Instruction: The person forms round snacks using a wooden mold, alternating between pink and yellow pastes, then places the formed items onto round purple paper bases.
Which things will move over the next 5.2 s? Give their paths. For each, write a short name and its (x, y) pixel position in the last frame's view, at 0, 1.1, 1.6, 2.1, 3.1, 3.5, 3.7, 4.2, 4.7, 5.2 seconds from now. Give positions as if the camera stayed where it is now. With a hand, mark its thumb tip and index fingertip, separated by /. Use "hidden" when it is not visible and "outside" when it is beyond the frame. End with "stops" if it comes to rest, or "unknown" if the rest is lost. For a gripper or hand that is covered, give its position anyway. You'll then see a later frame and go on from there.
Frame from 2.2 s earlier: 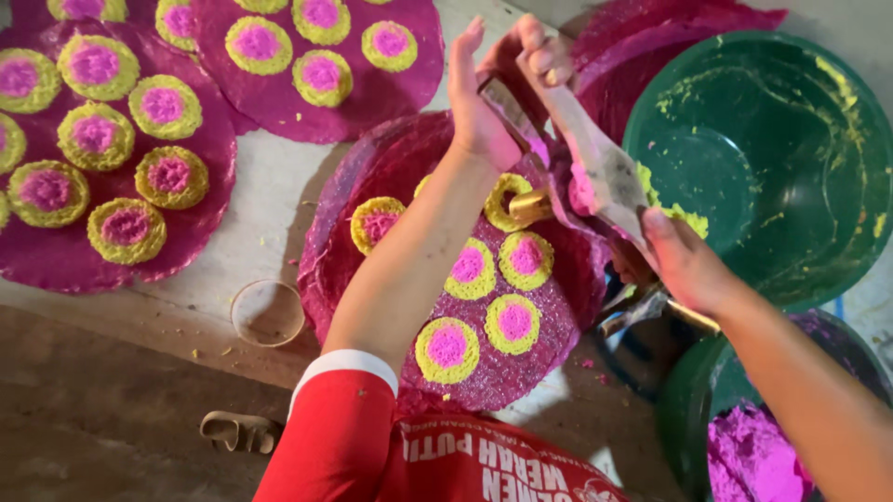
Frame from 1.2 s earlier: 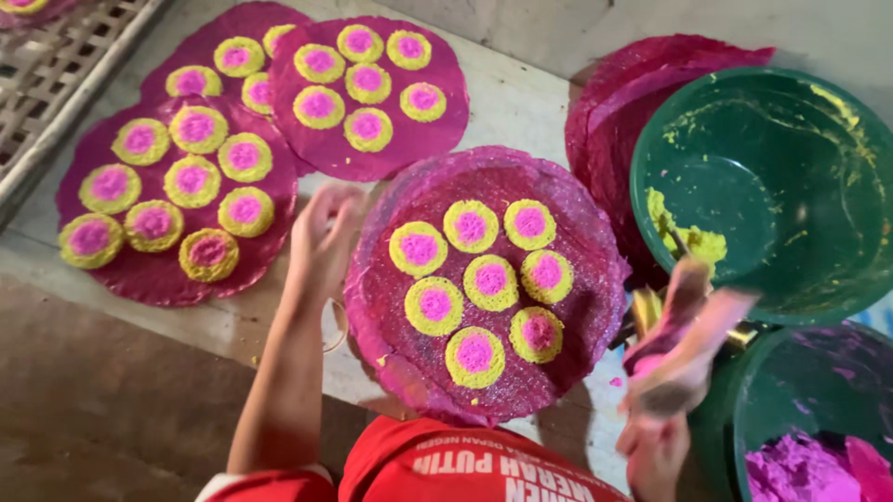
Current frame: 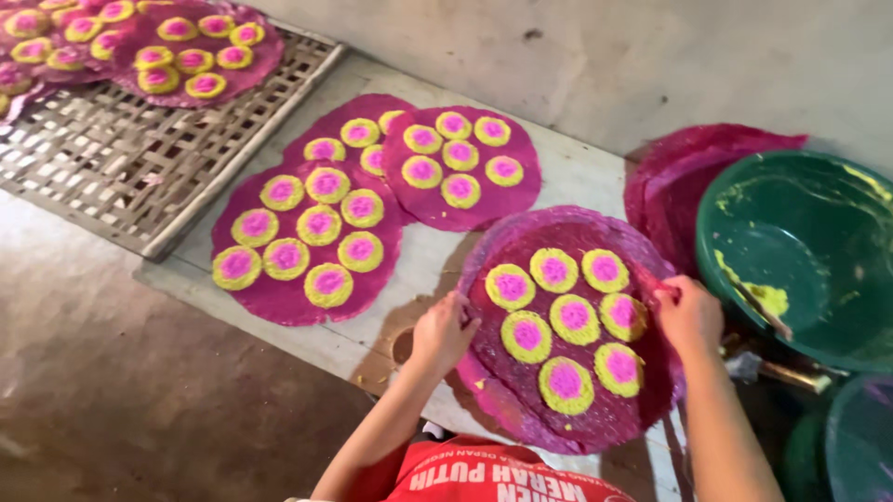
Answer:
wooden press mold with brass tube: (678, 449) (678, 449) (678, 449) (678, 449) (768, 496) (666, 314) (621, 294) (663, 275) (782, 254) (584, 299)
purple sheet with eight snacks: (569, 323) (596, 333) (410, 271) (370, 266) stops
white plastic ring: (409, 347) (409, 347) (409, 347) (409, 347) (560, 343) (546, 342) stops
thin wooden skewer: hidden hidden hidden hidden hidden (607, 348) (577, 341) (609, 296) (708, 425) (708, 425)
left hand: (479, 319)/(465, 304) (510, 317)/(496, 317) (301, 244)/(298, 243) (411, 379)/(412, 358) (534, 355)/(548, 345) (520, 229)/(576, 244) (484, 223)/(526, 241) (581, 373)/(586, 365) (672, 374)/(661, 359) (468, 242)/(502, 260)
right hand: (658, 289)/(666, 284) (700, 289)/(704, 288) (518, 246)/(520, 242) (533, 331)/(541, 309) outside (679, 371)/(652, 411) (651, 336)/(633, 375) (722, 342)/(673, 353) (846, 321)/(783, 330) (636, 328)/(633, 368)

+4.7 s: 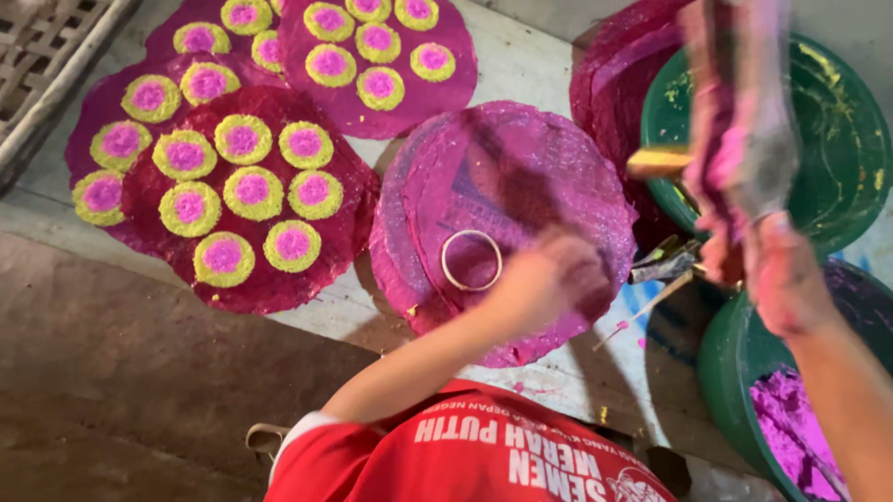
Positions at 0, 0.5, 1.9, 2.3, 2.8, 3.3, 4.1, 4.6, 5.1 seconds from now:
wooden press mold with brass tube: (733, 139) (504, 233) (530, 222) (701, 222) (738, 267) (740, 275) (736, 277) (728, 275) (734, 280)
white plastic ring: (472, 259) (472, 259) (472, 259) (476, 258) (485, 260) (485, 260) (485, 260) (485, 260) (494, 260)
left hand: (602, 280)/(592, 265) (366, 150)/(411, 170) (414, 167)/(457, 178) (482, 296)/(460, 211) (500, 295)/(496, 232) (499, 262)/(501, 254) (483, 288)/(499, 260) (482, 284)/(502, 247) (494, 303)/(481, 213)
right hand: (776, 207)/(711, 219) (567, 233)/(564, 273) (600, 239)/(597, 274) (733, 307)/(653, 305) (745, 350)/(668, 352) (736, 361)/(664, 359) (729, 360)/(656, 349) (722, 361)/(651, 347) (726, 368)/(656, 353)

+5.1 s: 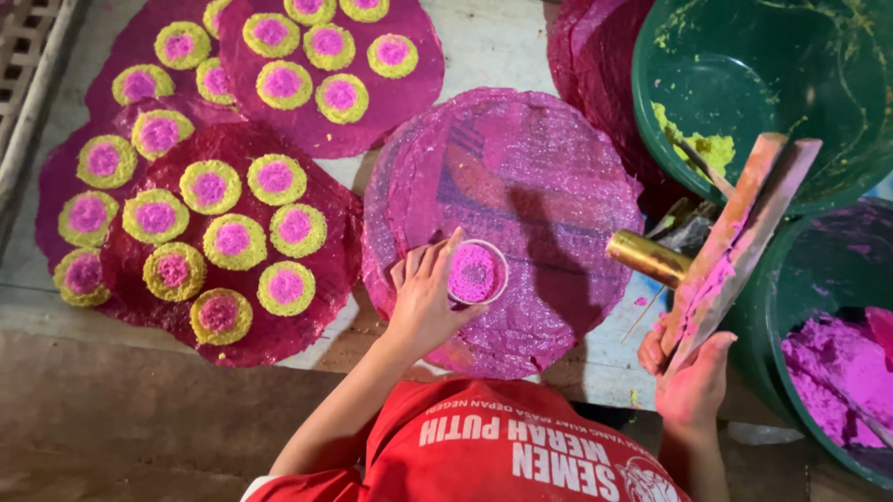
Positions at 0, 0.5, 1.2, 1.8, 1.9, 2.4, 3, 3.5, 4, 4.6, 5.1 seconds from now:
wooden press mold with brass tube: (728, 258) (747, 283) (741, 280) (761, 288) (758, 289) (756, 291) (758, 292) (536, 363) outside (833, 358) (861, 349)
white plastic ring: (476, 272) (453, 186) (458, 187) (454, 172) stops
left hand: (486, 312)/(454, 226) (466, 224)/(454, 165) (483, 207)/(463, 183) (494, 268)/(495, 266) (494, 269)/(490, 266) (483, 258)/(488, 253) (443, 229)/(449, 205) (525, 369)/(557, 342) outside/(746, 499) (790, 368)/(805, 368) (834, 392)/(861, 385)
right hand: (742, 344)/(668, 334) (750, 369)/(674, 353) (744, 361)/(670, 340) (755, 368)/(681, 344) (751, 369)/(679, 345) (747, 368)/(677, 344) (748, 373)/(678, 345) (608, 439)/(629, 393) outside outside outside

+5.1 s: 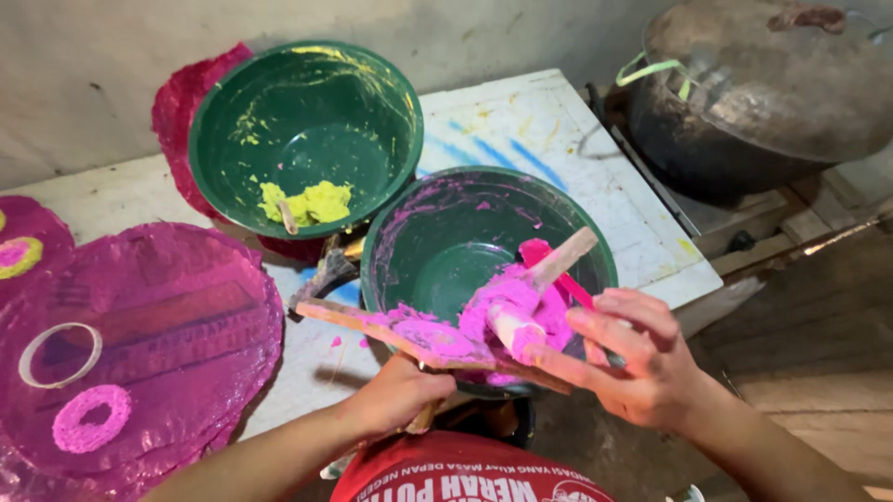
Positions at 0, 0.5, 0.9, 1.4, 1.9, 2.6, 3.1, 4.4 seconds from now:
wooden press mold with brass tube: (453, 335) (369, 271) (365, 270) (376, 298) (359, 287) (346, 284) stops
red plastic spatula: (565, 279) (565, 279) (565, 279) (565, 279) (576, 250) (590, 291) (630, 401) (543, 369)
flat wooden stick with pink paste: (544, 379) (572, 332) (597, 289) (484, 341) (522, 270) stops
left hand: (447, 386)/(476, 363) (390, 309)/(386, 296) (386, 303)/(390, 291) (410, 316)/(417, 312) (395, 313)/(395, 290) (380, 311)/(383, 293) (383, 311)/(381, 297) (373, 303)/(378, 285)
right hand: (589, 341)/(535, 355) (533, 349)/(537, 318) (563, 306)/(565, 301) (519, 376)/(496, 349) (595, 273)/(589, 259) (626, 307)/(605, 305) (617, 383)/(613, 384) (545, 376)/(532, 375)

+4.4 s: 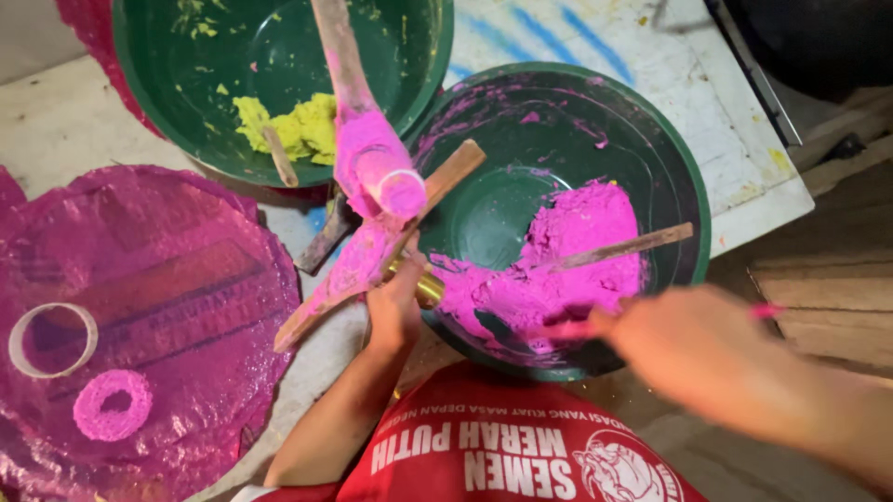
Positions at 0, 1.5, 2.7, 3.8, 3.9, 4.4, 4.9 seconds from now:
wooden press mold with brass tube: (374, 230) (370, 235) (354, 221) (361, 215) (358, 212) (367, 221) (377, 218)
red plastic spatula: (614, 325) (538, 256) (752, 207) (723, 187) stops
flat wooden stick with pink paste: (621, 248) (621, 248) (621, 248) (621, 248) (621, 248) (621, 248) (627, 227)
left hand: (416, 260)/(416, 233) (415, 259)/(416, 236) (400, 250)/(398, 226) (407, 252)/(395, 214) (403, 247)/(391, 215) (412, 247)/(407, 221) (419, 250)/(413, 222)
right hand: (630, 345)/(608, 338) (578, 249)/(585, 247) (661, 208)/(662, 200) (547, 311)/(546, 307) (553, 303)/(557, 302) (561, 269)/(558, 267) (669, 200)/(659, 185)

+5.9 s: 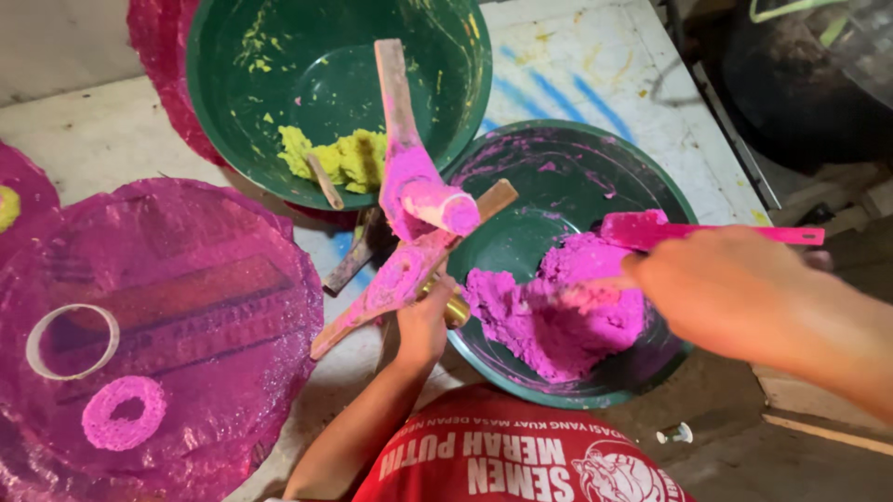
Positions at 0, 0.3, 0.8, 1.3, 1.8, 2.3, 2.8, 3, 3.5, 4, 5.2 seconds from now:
wooden press mold with brass tube: (413, 251) (412, 251) (404, 248) (508, 262) (461, 225) (466, 214) (436, 190) (478, 189) (483, 200) (497, 224) (504, 221)
flat wooden stick with pink paste: (600, 291) (562, 296) (613, 352) (799, 396) hidden (659, 303) (692, 319) (643, 270) (590, 272) (702, 336) (671, 291)
left hand: (447, 281)/(443, 258) (448, 279)/(447, 270) (435, 287)/(430, 259) (517, 283)/(521, 213) (506, 241)/(494, 213) (497, 236)/(487, 206) (471, 209)/(452, 169) (495, 203)/(473, 141) (501, 222)/(448, 124) (492, 245)/(483, 156) (525, 229)/(520, 152)
right hand: (672, 293)/(645, 283) (599, 308)/(600, 308) (659, 353)/(637, 331) (683, 304)/(653, 267) (699, 328)/(689, 267) (615, 303)/(578, 294) (615, 307)/(585, 286) (566, 283)/(573, 232) (575, 295)/(572, 260) (630, 283)/(617, 280) (584, 281)/(575, 231)

